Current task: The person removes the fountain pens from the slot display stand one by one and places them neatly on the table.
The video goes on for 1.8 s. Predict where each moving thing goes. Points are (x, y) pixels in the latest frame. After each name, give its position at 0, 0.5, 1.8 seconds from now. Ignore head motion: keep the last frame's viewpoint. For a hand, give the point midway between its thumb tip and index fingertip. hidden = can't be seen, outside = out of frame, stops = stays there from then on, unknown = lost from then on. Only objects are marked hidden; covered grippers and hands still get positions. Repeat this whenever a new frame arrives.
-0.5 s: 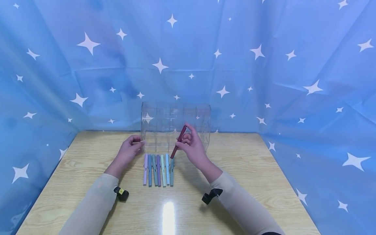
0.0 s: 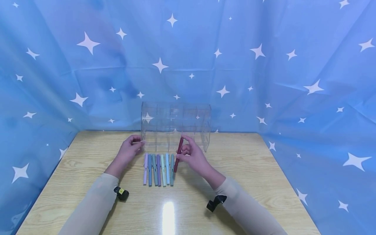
dark red fountain pen: (179, 154) (177, 164) (175, 170)
right hand: (183, 145) (181, 154) (179, 161)

